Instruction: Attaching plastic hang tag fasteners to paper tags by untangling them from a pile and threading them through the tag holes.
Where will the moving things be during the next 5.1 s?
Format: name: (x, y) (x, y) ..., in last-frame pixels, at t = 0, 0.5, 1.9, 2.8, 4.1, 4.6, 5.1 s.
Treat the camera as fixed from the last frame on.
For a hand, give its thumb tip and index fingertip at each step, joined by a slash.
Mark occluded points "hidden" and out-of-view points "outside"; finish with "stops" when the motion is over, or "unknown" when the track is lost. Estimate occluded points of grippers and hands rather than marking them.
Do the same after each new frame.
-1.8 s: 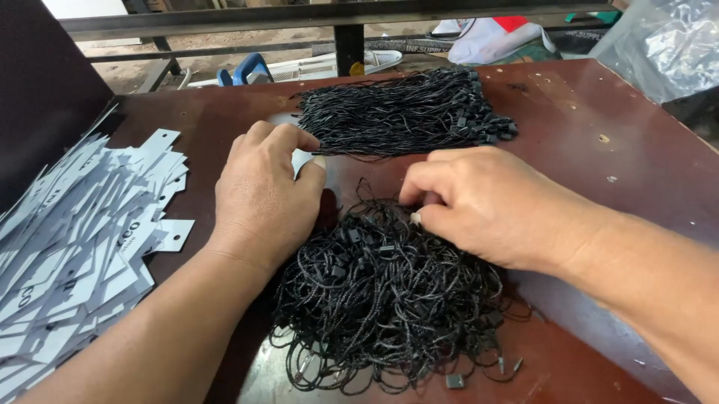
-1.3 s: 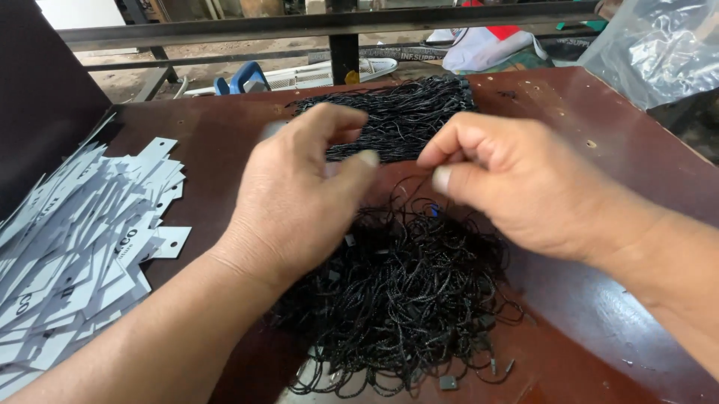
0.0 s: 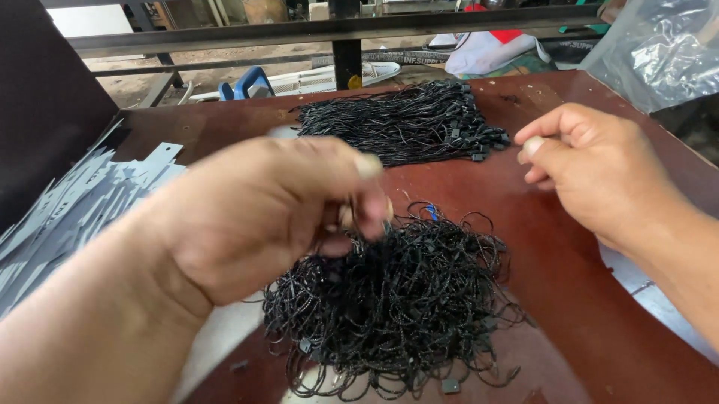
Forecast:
black string tag fastener: (449, 157) (470, 195) (392, 176) (407, 179) (405, 173) (399, 167) (395, 168)
left hand: (374, 166)/(370, 204) (354, 190)/(350, 202) (313, 178)/(325, 184) (325, 191)/(329, 193) (364, 196)/(360, 190) (361, 189)/(347, 174) (310, 182)/(325, 181)
right hand: (533, 150)/(520, 147) (518, 148)/(506, 145) (508, 173)/(490, 174) (490, 182)/(489, 169) (474, 198)/(455, 181) (450, 180)/(445, 164) (461, 235)/(458, 233)

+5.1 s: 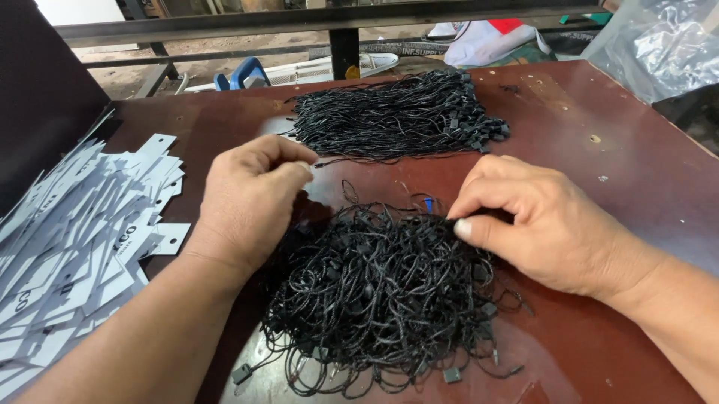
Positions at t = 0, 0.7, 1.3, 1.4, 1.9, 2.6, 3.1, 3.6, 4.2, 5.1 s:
tangled pile of black tag fasteners: (380, 292) (390, 290) (390, 290) (389, 291) (396, 289) (389, 290) (398, 291) (392, 283) stops
black string tag fastener: hidden hidden (381, 194) (391, 195) (398, 202) (458, 157) (482, 133) (450, 167) (441, 123) (408, 179)
left hand: (305, 174)/(321, 172) (356, 221)/(352, 220) (360, 171)/(377, 162) (370, 172)/(385, 161) (340, 191)/(368, 185) (422, 193)/(411, 211) (433, 158)/(414, 188) (364, 223)/(369, 230) (354, 87)/(357, 107) (315, 185)/(322, 191)
right hand: (460, 228)/(457, 225) (471, 202)/(459, 203) (460, 179)/(450, 169) (423, 183)/(413, 170) (435, 161)/(433, 178) (531, 118)/(537, 118) (550, 113)/(542, 104) (542, 129)/(537, 121) (531, 159)/(517, 148) (517, 174)/(497, 175)

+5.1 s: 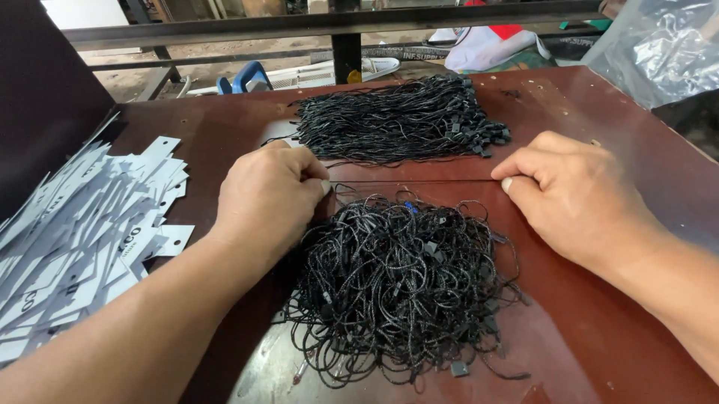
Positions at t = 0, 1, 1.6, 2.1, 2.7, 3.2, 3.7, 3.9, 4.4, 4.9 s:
tangled pile of black tag fasteners: (391, 285) (391, 285) (399, 267) (390, 256) (415, 257) (415, 257) (412, 260) (402, 267) (424, 258) (434, 271)
black string tag fastener: (409, 181) (399, 163) (400, 164) (400, 164) (400, 164) (400, 164) (400, 164) hidden hidden hidden
black string tag fastener: hidden hidden hidden hidden hidden hidden hidden (413, 222) (487, 144) (487, 140)
left hand: (317, 187)/(324, 193) (295, 163)/(307, 161) (354, 156)/(353, 180) (299, 213)/(310, 167) (398, 221)/(389, 210) (394, 221)/(388, 211) (377, 194)/(381, 192) (374, 196)/(379, 191) (373, 222)/(396, 212) (451, 179)/(445, 208)
right hand: (517, 176)/(497, 177) (486, 184)/(492, 141) (458, 224)/(458, 231) (515, 166)/(514, 164) (492, 187)/(480, 177) (490, 167)/(491, 176) (506, 159)/(501, 145) (418, 229)/(411, 214) (562, 73)/(556, 74) (535, 105)/(528, 89)

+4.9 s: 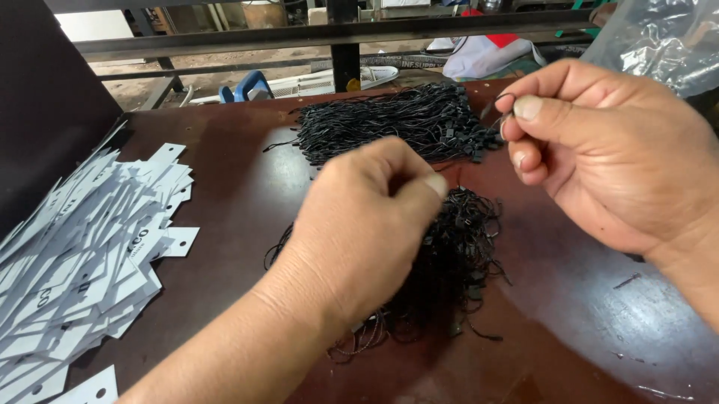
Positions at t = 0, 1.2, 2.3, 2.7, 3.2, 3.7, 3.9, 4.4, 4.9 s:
tangled pile of black tag fasteners: (425, 269) (408, 269) (394, 289) (394, 289) (394, 289) (401, 292) (401, 287) (401, 284) (398, 291)
black string tag fastener: (472, 146) hidden (396, 174) (400, 170) (398, 166) hidden hidden hidden hidden
black string tag fastener: hidden hidden hidden hidden hidden hidden hidden (364, 193) (363, 208)
left hand: (438, 182)/(433, 209) (380, 229)/(369, 230) (309, 164)/(307, 162) (368, 169)/(354, 185) (368, 171)/(361, 174) (374, 235)/(370, 228) (356, 202)/(361, 210) (341, 178)/(350, 192) (337, 215)/(351, 204)
right hand: (517, 113)/(510, 99) (462, 216)/(458, 232) (483, 159)/(480, 162) (473, 174)/(458, 173) (463, 174)/(448, 167) (441, 205)/(424, 201) (438, 214)/(436, 220) (457, 188)/(448, 184) (376, 201)/(349, 188)

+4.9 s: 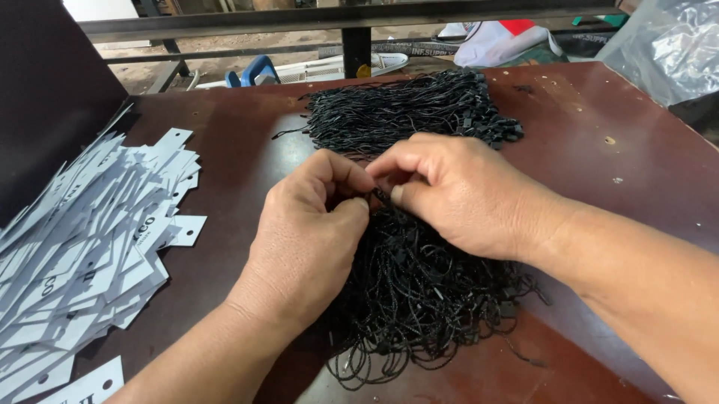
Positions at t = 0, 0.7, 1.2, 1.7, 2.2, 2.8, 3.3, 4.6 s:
black string tag fastener: (382, 200) (413, 175) (428, 184) (453, 130) (452, 117) (417, 167) (416, 170) (409, 158)
left hand: (355, 207)/(370, 195) (398, 189)/(410, 185) (406, 155)/(400, 180) (415, 184)/(412, 202) (398, 118)/(378, 139) (321, 172)/(329, 162) (361, 181)/(349, 171) (346, 173)/(359, 169)
right hand: (395, 192)/(366, 178) (437, 163)/(436, 160) (453, 198)/(438, 194) (504, 85)/(497, 103) (525, 117)/(520, 129) (522, 165)/(510, 177) (519, 168)/(496, 163) (470, 165)/(449, 159)

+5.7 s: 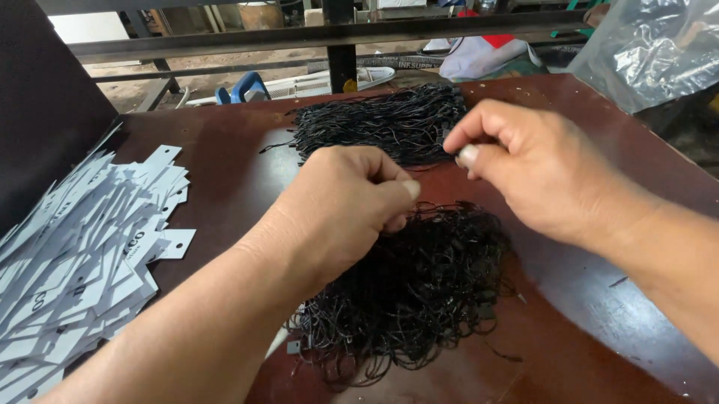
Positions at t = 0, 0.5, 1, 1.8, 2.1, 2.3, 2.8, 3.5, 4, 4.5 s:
black string tag fastener: (436, 171) (431, 167) (433, 165) (393, 173) (384, 179) (385, 181) (391, 183) (391, 170) (391, 166) hidden
left hand: (404, 197)/(405, 214) (395, 175)/(389, 165) (390, 135)/(367, 142) (295, 175)/(309, 173) (313, 176)/(313, 182) (314, 175)/(312, 184) (312, 173)/(309, 183) (316, 160)/(305, 170) (334, 149)/(326, 154) (370, 210)/(363, 224)
right hand: (469, 152)/(452, 154) (481, 176)/(473, 177) (483, 177)/(475, 180) (483, 166)/(471, 172) (482, 162)/(479, 168) (485, 150)/(475, 149) (487, 166)/(465, 173) (484, 163)/(462, 156) (465, 167)/(448, 160) (461, 215)/(471, 216)

